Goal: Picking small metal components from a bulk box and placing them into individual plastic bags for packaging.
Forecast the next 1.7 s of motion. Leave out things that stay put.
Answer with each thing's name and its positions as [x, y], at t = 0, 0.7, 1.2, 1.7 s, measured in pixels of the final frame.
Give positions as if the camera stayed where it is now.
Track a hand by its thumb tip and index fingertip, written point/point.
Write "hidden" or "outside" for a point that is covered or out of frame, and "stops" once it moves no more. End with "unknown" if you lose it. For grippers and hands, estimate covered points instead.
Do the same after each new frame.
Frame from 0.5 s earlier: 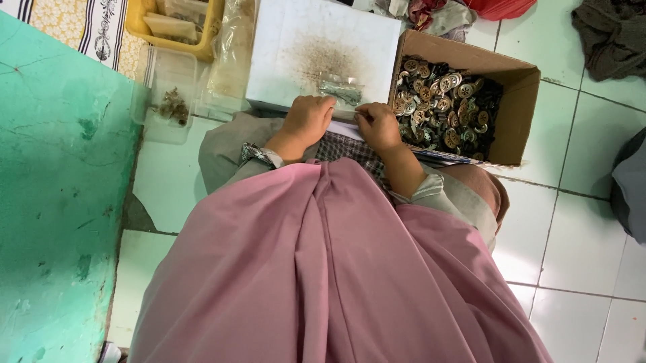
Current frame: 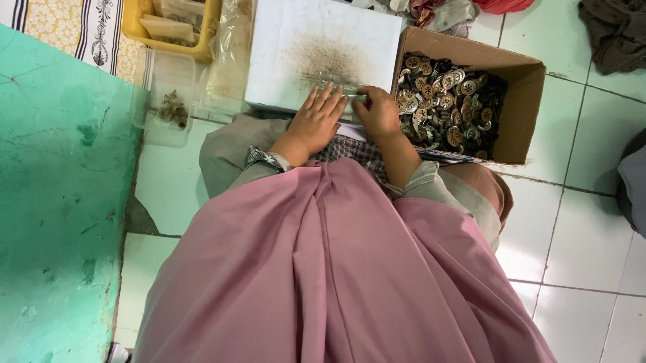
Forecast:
small clear plastic bag of metal components: [341, 91] [339, 95] [337, 99] [348, 102]
left hand: [339, 123]/[346, 97] [327, 137]/[341, 102] [332, 131]/[342, 100] [340, 139]/[347, 110]
right hand: [357, 104]/[359, 92] [334, 141]/[348, 100] [349, 109]/[353, 91] outside

